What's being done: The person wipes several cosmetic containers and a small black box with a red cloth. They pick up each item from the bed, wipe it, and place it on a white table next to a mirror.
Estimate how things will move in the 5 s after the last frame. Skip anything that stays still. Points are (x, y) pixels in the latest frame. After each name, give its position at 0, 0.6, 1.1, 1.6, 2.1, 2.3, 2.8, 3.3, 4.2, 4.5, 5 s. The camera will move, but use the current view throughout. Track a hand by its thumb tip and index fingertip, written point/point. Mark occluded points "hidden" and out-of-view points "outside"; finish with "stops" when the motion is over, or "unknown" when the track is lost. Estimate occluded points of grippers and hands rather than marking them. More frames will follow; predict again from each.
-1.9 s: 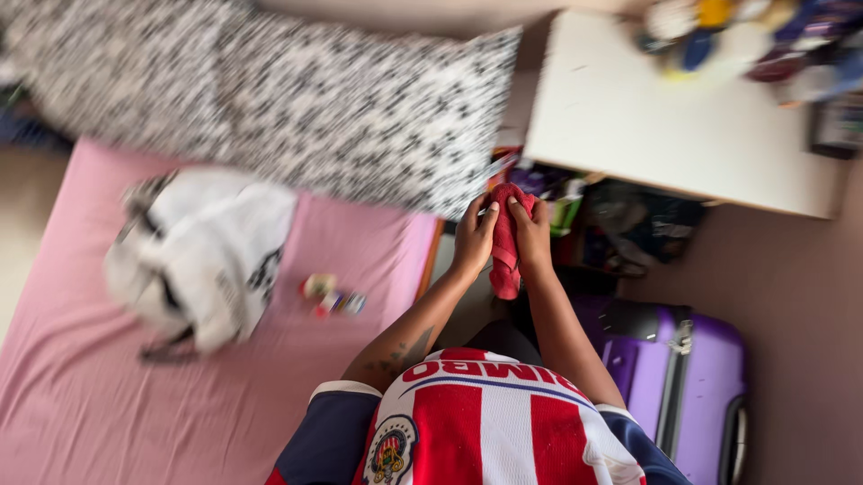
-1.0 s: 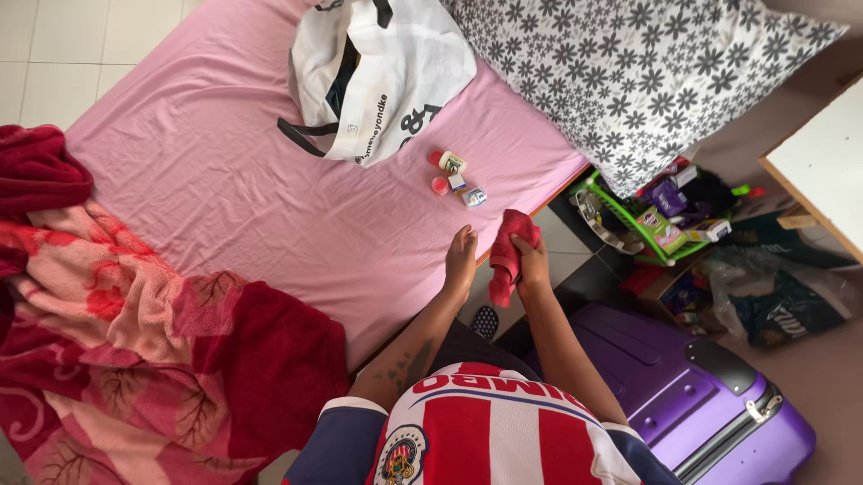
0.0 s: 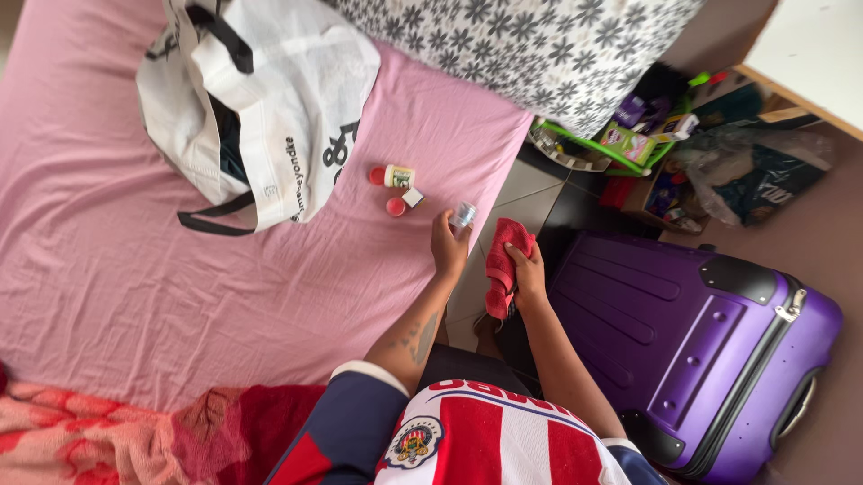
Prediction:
red cloth: (503, 265) (627, 292) (705, 337) (717, 348) (715, 357) (721, 347) (697, 324) (702, 342) (678, 339) (669, 332) (672, 350)
small clear jar with blue label: (462, 217) (617, 288) (726, 333) (787, 365) (701, 332) (712, 338) (717, 323) (723, 309) (703, 322) (684, 306) (681, 287)
left hand: (469, 224)/(451, 208) (599, 281)/(601, 252) (694, 305)/(696, 273) (736, 350)/(754, 301) (690, 314)/(724, 273) (683, 317)/(723, 288) (660, 304)/(689, 272) (704, 307)/(697, 256) (672, 299)/(680, 274) (662, 287)/(665, 254) (667, 286)/(664, 250)
right hand: (508, 244)/(513, 234) (658, 261)/(646, 248) (771, 328)/(767, 303) (783, 331)/(765, 307) (696, 347)/(732, 321) (729, 317)/(772, 301) (673, 332)/(697, 314) (729, 314)/(753, 296) (721, 310)/(718, 291) (695, 306)/(712, 289) (679, 328)/(712, 316)

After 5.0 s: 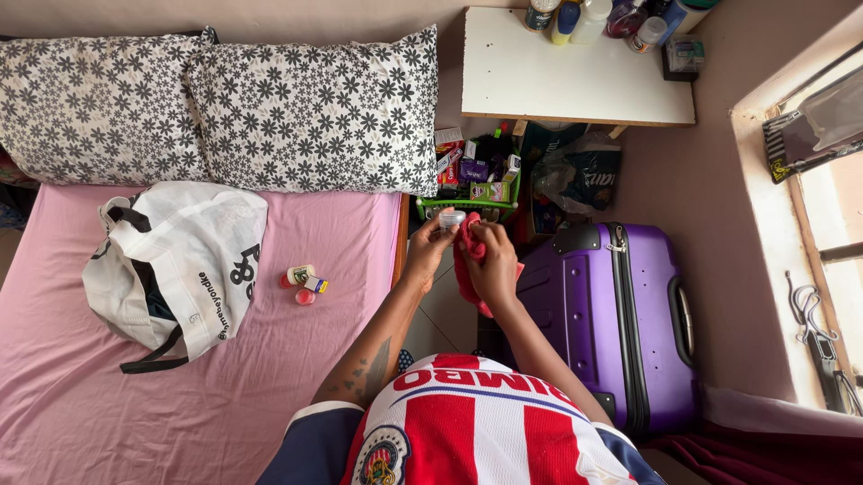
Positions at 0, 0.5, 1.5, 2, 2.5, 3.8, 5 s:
red cloth: (468, 260) (473, 258) (490, 266) (494, 262) (501, 260) (521, 276) (545, 157)
small clear jar with blue label: (450, 220) (456, 221) (472, 234) (476, 230) (472, 249) (501, 243) (541, 114)
left hand: (458, 227)/(456, 211) (451, 219)/(454, 211) (473, 239)/(472, 222) (471, 230)/(479, 227) (486, 256)/(484, 223) (490, 244)/(494, 227) (538, 117)/(541, 108)
right hand: (463, 244)/(473, 226) (472, 240)/(479, 222) (500, 231)/(495, 228) (500, 242)/(511, 232) (500, 246)/(501, 226) (523, 236)/(515, 228) (568, 120)/(554, 120)

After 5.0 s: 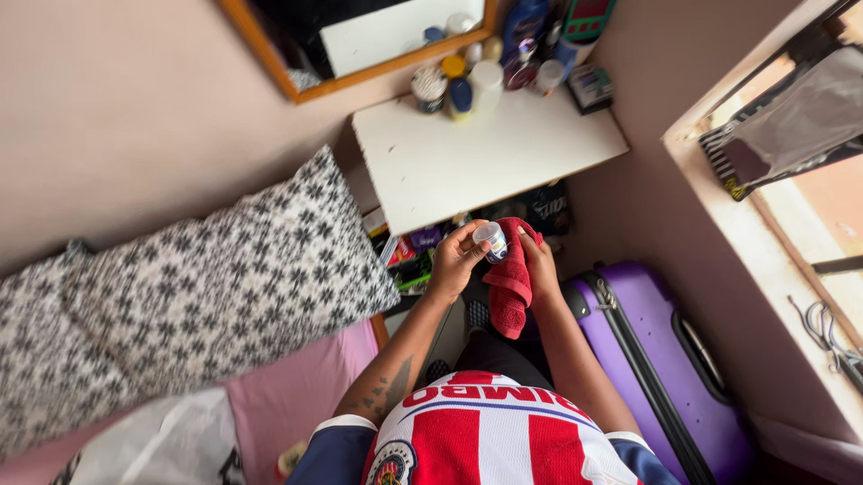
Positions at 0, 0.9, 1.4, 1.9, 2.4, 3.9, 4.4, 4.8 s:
red cloth: (510, 275) (550, 167) (540, 161) (525, 169) (462, 249) outside outside outside
small clear jar with blue label: (491, 241) (523, 110) (525, 99) stops
left hand: (488, 243)/(487, 224) (535, 120)/(516, 96) (523, 128)/(513, 119) (511, 138)/(510, 127) (442, 216)/(434, 207) outside outside outside
right hand: (521, 227)/(505, 229) (573, 131)/(558, 136) (551, 120)/(539, 130) (538, 127)/(528, 134) (467, 205)/(455, 213) outside/(407, 481) outside outside

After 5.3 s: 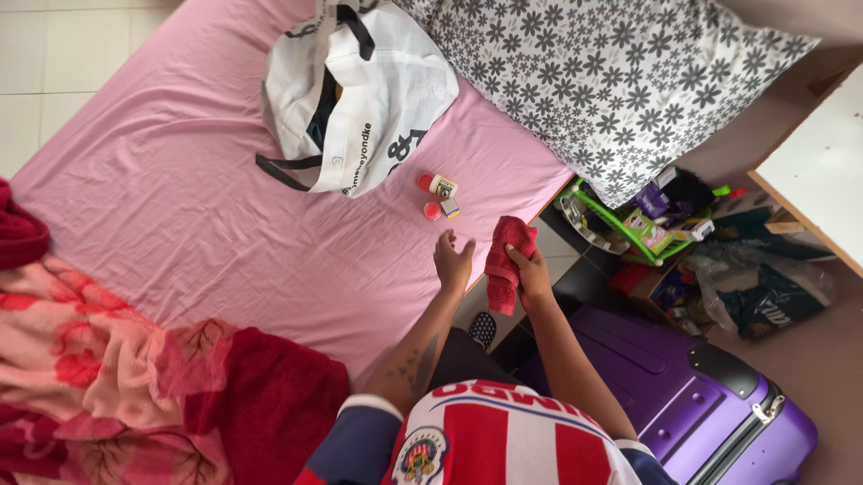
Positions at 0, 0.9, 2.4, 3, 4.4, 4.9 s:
red cloth: (506, 263) (517, 244) (558, 285) (606, 363) (603, 366) (641, 403)
cream jar with white lid and green label: (442, 187) (447, 180) (534, 258) (602, 367) (602, 350) (625, 371)
left hand: (473, 241)/(451, 230) (454, 200)/(437, 180) (534, 268)/(539, 244) (589, 344)/(601, 318) (601, 326)/(614, 314) (598, 325)/(605, 305)
right hand: (509, 246)/(511, 236) (522, 229)/(527, 223) (561, 276)/(587, 255) (598, 357)/(625, 343) (596, 384)/(620, 352) (663, 396)/(688, 382)

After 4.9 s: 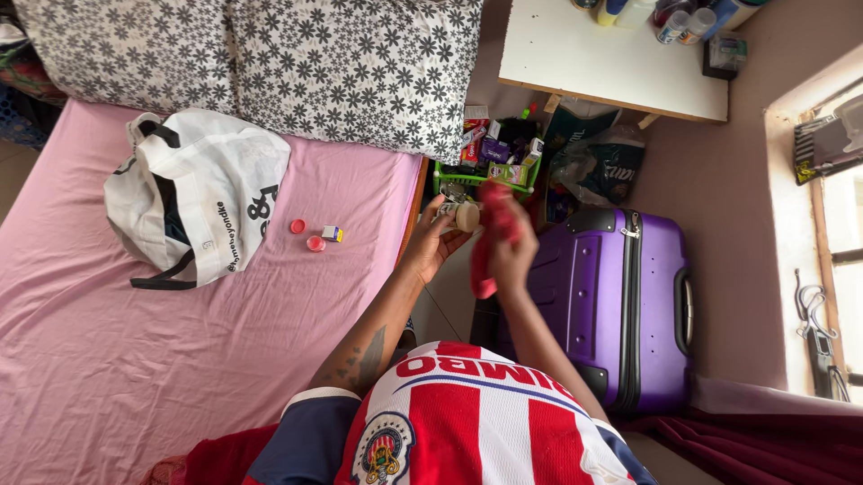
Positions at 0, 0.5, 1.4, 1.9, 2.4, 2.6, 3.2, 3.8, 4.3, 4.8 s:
red cloth: (492, 234) (456, 238) (461, 232) (486, 225) (459, 233) (498, 253) (516, 273) (515, 211) (529, 180) (572, 81)
cream jar with white lid and green label: (460, 216) (453, 195) (447, 208) (450, 210) (467, 238) (474, 249) (499, 255) (505, 178) (528, 132) (574, 38)
left hand: (448, 213)/(450, 202) (442, 207)/(447, 207) (439, 205)/(444, 190) (465, 227)/(454, 194) (462, 244)/(451, 222) (484, 266)/(481, 235) (489, 255)/(494, 238) (500, 190)/(501, 175) (527, 160)/(528, 139) (564, 55)/(567, 58)
right hand: (500, 220)/(503, 199) (467, 237)/(456, 213) (469, 229)/(476, 191) (489, 207)/(493, 180) (465, 247)/(448, 225) (487, 226)/(484, 209) (520, 248)/(523, 227) (525, 185)/(530, 165) (542, 154)/(541, 138) (587, 64)/(598, 48)

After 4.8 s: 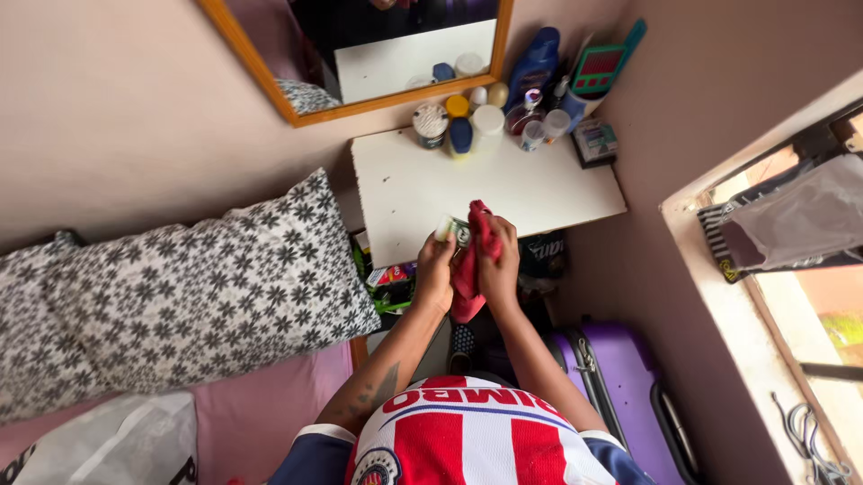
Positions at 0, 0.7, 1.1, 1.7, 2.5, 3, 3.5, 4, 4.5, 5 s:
red cloth: (471, 261) (484, 199) (484, 197) (490, 213) (521, 205) (517, 205) (501, 225) (416, 326) (356, 476) outside
cream jar with white lid and green label: (453, 232) (459, 183) (460, 176) (468, 167) (513, 148) (513, 146) (513, 146) (513, 146) hidden hidden
left hand: (452, 230)/(457, 225) (449, 179)/(459, 185) (454, 171)/(462, 176) (467, 164)/(471, 163) (509, 162)/(493, 142) (500, 174)/(496, 151) (482, 197)/(482, 192) (399, 302)/(399, 287) (325, 467)/(323, 450) outside
right hand: (480, 238)/(485, 218) (479, 201)/(475, 176) (479, 196)/(477, 174) (491, 200)/(483, 177) (526, 181)/(527, 162) (516, 180)/(516, 161) (503, 197)/(504, 182) (419, 289)/(410, 286) (355, 440)/(352, 442) outside

